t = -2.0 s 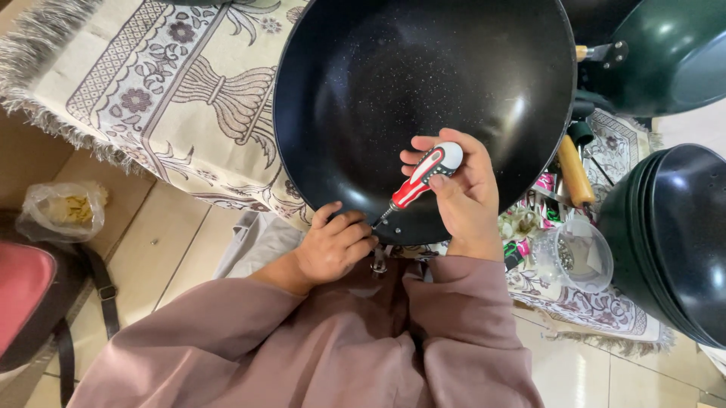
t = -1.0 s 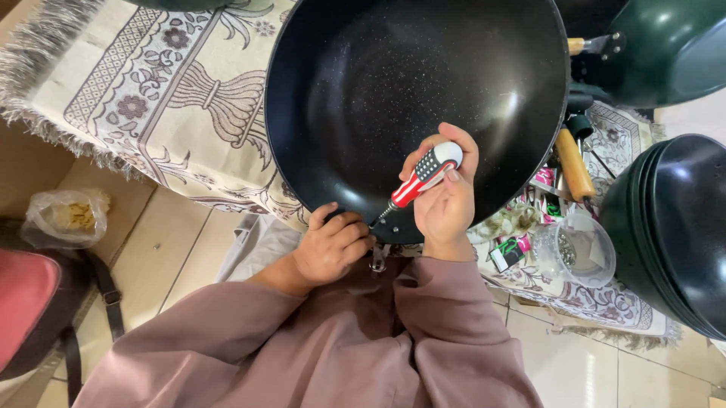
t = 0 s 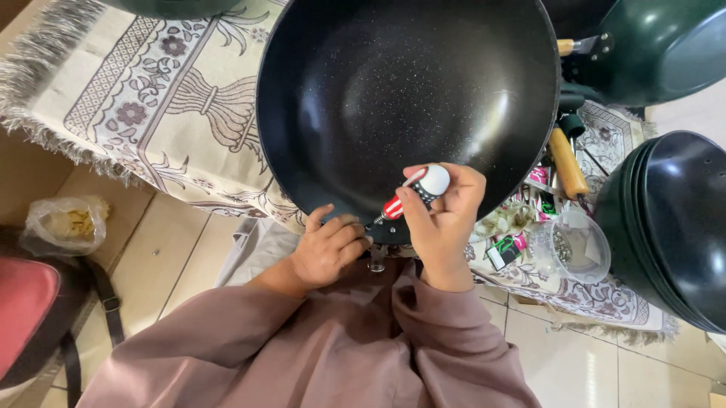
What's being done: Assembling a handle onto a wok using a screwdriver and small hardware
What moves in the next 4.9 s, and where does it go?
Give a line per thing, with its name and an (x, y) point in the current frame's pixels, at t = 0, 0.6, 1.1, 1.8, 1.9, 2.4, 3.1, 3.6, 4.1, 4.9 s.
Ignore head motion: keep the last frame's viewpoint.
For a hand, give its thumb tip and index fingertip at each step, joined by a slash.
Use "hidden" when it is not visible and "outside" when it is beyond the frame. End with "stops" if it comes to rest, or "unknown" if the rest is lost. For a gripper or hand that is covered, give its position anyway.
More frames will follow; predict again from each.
stars-and-stripes screwdriver: (412, 195) (470, 193) (456, 187) (444, 176) (444, 175) (430, 181) (419, 184) (436, 182) (430, 183) (438, 187)
right hand: (403, 189)/(445, 169) (494, 178)/(515, 166) (475, 170)/(496, 158) (454, 161)/(463, 129) (452, 160)/(462, 130) (422, 165)/(449, 140) (426, 182)/(432, 146) (429, 162)/(450, 145) (459, 170)/(442, 145) (467, 183)/(450, 147)

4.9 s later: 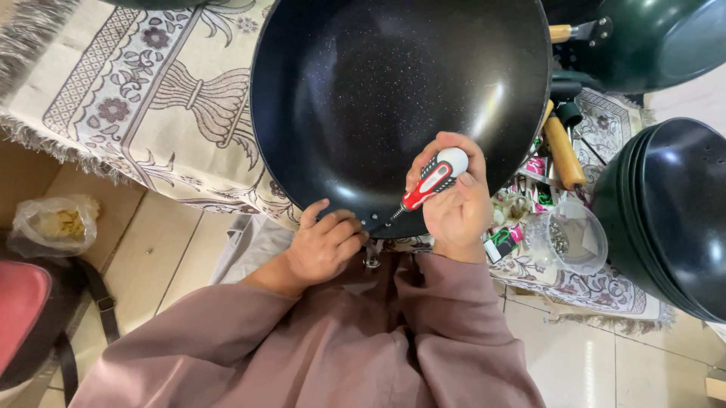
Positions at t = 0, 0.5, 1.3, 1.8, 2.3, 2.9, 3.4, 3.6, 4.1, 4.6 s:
large black speckled wok: (400, 95) (401, 97) (400, 96) (395, 94) (378, 94) (383, 96) (358, 90) (345, 89) (324, 87) (311, 71)
stars-and-stripes screwdriver: (430, 182) (433, 186) (430, 189) (436, 206) (551, 237) (539, 142) (542, 143) (545, 162) stops
left hand: (363, 240)/(360, 242) (364, 239)/(362, 242) (368, 237)/(361, 241) (363, 241)/(363, 238) (359, 230)/(368, 226) (360, 234)/(372, 227) (384, 238)/(402, 219) (398, 233)/(414, 219) (424, 222)/(433, 209) (432, 232)/(442, 226)
right hand: (460, 178)/(442, 141) (440, 183)/(467, 152) (453, 194)/(459, 154) (444, 218)/(485, 188) (615, 274)/(642, 269) (538, 152)/(546, 142) (514, 153)/(533, 133) (473, 189)/(479, 171) (444, 186)/(444, 184) (444, 184)/(450, 163)

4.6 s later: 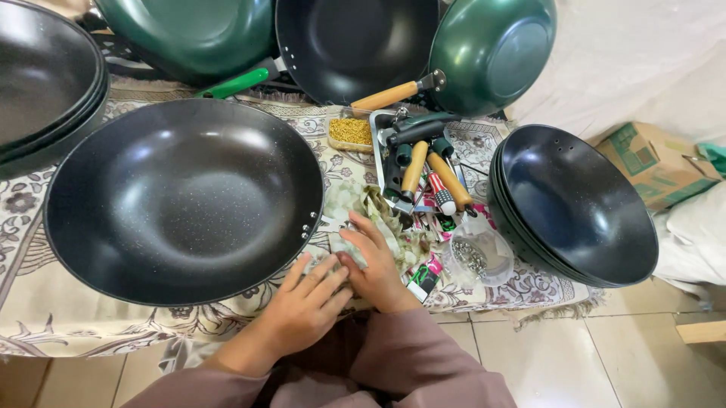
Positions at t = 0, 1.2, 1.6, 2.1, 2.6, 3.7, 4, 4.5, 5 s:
large black speckled wok: (184, 203) (182, 212) (187, 215) (185, 221) (188, 218) (189, 214) (188, 214) (181, 211) (174, 197)
black cylindrical handle grip: (417, 134) (417, 134) (417, 134) (417, 134) (417, 134) (409, 139) (410, 140) (433, 147) (451, 252)
left hand: (341, 301)/(350, 291) (382, 272)/(387, 265) (383, 270)/(385, 270) (379, 277)/(378, 277) (382, 278)/(380, 277) (383, 273)/(381, 273) (381, 272)/(381, 272) (389, 271)/(382, 274) (372, 251)/(378, 240)
right hand: (345, 250)/(343, 232) (403, 223)/(400, 210) (448, 168)/(444, 162) (441, 198)/(439, 192) (439, 181)/(438, 179) (424, 145)/(408, 123) (414, 142)/(407, 136) (438, 163)/(446, 137) (439, 275)/(457, 237)

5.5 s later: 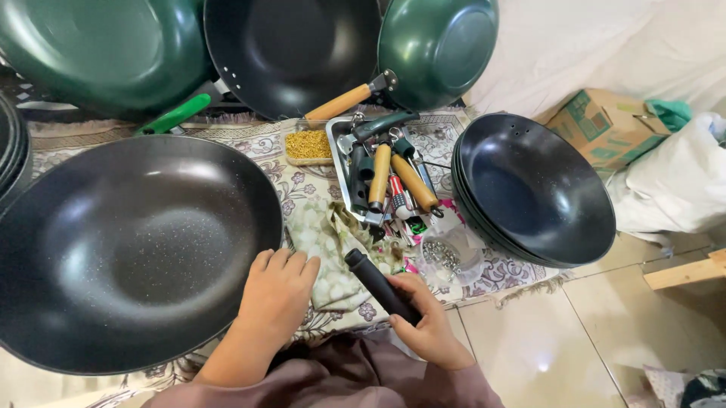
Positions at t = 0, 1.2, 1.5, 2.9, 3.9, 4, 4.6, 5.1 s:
large black speckled wok: (134, 254) (151, 247) (153, 246) (146, 246) (140, 247) stops
black cylindrical handle grip: (383, 288) (363, 289) (361, 290) (355, 297) (356, 290) stops
left hand: (304, 276)/(311, 268) (306, 293)/(301, 271) (302, 288)/(297, 278) (300, 296)/(293, 280) (298, 291)/(289, 285) (299, 291)/(290, 285) (293, 289)/(286, 288) (284, 291)/(286, 291)
right hand: (389, 314)/(389, 279) (396, 301)/(405, 283) (395, 303)/(405, 287) (392, 310)/(403, 295) (388, 303)/(401, 286) (385, 305)/(398, 291) (400, 294)/(410, 281) (395, 301)/(402, 278)

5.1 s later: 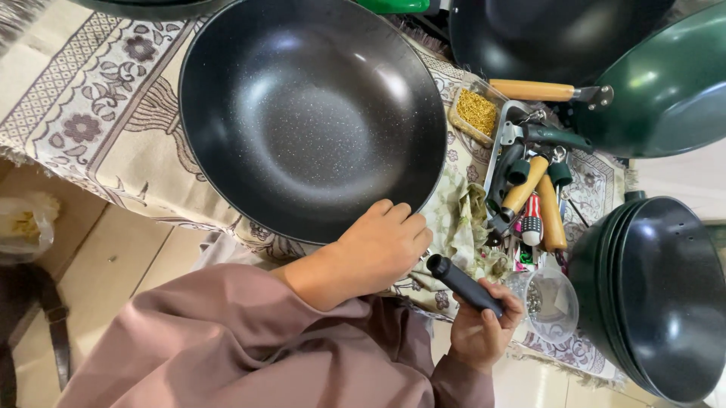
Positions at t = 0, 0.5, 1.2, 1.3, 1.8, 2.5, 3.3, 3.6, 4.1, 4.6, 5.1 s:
large black speckled wok: (313, 118) (309, 122) (310, 121) (309, 121) (309, 119) (303, 118) (301, 110) (306, 113) (306, 112) (296, 111) (285, 113)
black cylindrical handle grip: (465, 284) (462, 284) (462, 288) (463, 290) (459, 300) (455, 290) (449, 283) (461, 287) (469, 281) (475, 274) (461, 260)
left hand: (412, 244)/(413, 246) (410, 244)/(412, 245) (403, 241)/(410, 245) (406, 241)/(411, 246) (401, 244)/(409, 248) (404, 241)/(407, 245) (406, 254)/(418, 238) (452, 267)/(462, 261) (450, 260)/(459, 253) (452, 254)/(463, 245) (440, 313)/(446, 308)
right hand: (486, 315)/(504, 299) (482, 314)/(500, 307) (486, 324)/(499, 327) (489, 328)/(497, 334) (477, 335)/(479, 352) (474, 320)/(485, 312) (463, 317)/(490, 304) (469, 314)/(493, 304) (615, 342)/(621, 333) (490, 311)/(511, 282) (485, 292)/(495, 275)

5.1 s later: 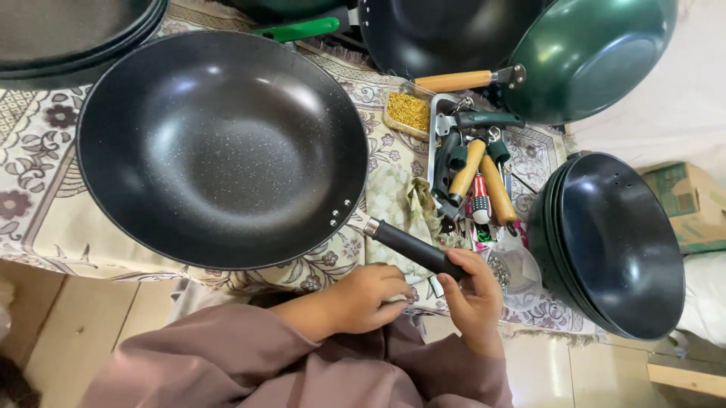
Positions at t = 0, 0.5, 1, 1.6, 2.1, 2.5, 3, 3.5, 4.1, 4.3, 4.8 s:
long metal bolt with hanging loop: (524, 182) (524, 182) (524, 182) (524, 182) (524, 182) (524, 182) (524, 182) (531, 169) (541, 151) (552, 144) (478, 162)
dark green handle end cap: (458, 158) (458, 158) (458, 158) (458, 158) (460, 156) (491, 149) (469, 146) stops
left hand: (408, 303)/(413, 297) (432, 277)/(445, 254) (427, 267)/(439, 244) (428, 269)/(440, 243) (427, 266)/(441, 236) (429, 264)/(442, 238) (426, 269)/(440, 244) (425, 263)/(440, 245) (425, 267)/(441, 247) (427, 270)/(441, 249) (427, 278)/(441, 252)
right hand: (444, 274)/(449, 257) (448, 270)/(454, 254) (456, 275)/(476, 247) (502, 201)/(508, 188) (451, 157)/(465, 143) (487, 154)/(493, 136) (529, 146)/(531, 135) (523, 171)/(519, 167) (554, 141)/(550, 147) (580, 132)/(575, 135) (508, 152)/(502, 151)

